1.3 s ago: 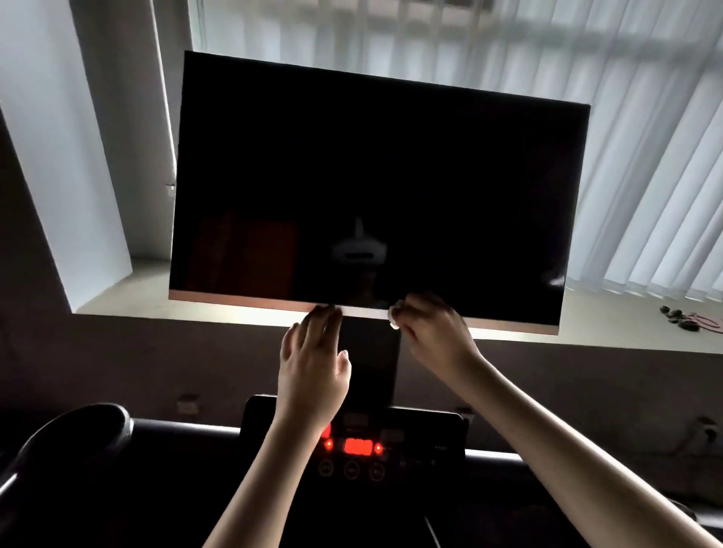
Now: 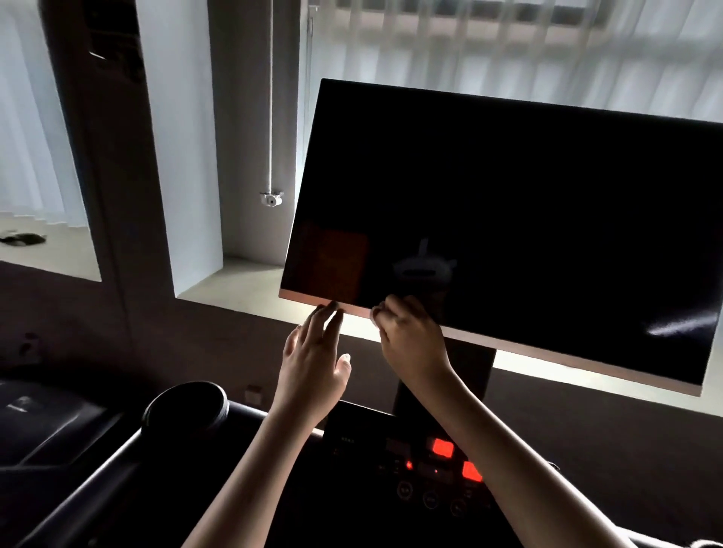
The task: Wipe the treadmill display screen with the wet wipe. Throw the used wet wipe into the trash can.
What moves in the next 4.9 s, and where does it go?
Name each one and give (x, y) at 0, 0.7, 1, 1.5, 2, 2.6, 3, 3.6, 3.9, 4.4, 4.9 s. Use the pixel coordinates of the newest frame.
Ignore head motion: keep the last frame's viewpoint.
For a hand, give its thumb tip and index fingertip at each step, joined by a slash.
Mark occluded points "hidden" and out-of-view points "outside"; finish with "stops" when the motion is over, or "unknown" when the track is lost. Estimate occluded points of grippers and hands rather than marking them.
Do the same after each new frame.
small white wet wipe: (374, 316) (339, 307) (312, 300) (274, 293) (205, 338) outside hidden hidden hidden hidden hidden
left hand: (344, 357)/(340, 308) (290, 328)/(275, 289) (271, 327)/(258, 290) (220, 335)/(211, 298) (120, 373)/(117, 339) outside unknown
right hand: (382, 335)/(379, 326) (353, 323)/(346, 313) (326, 311)/(317, 304) (295, 311)/(279, 306) (212, 328)/(209, 329) outside unknown

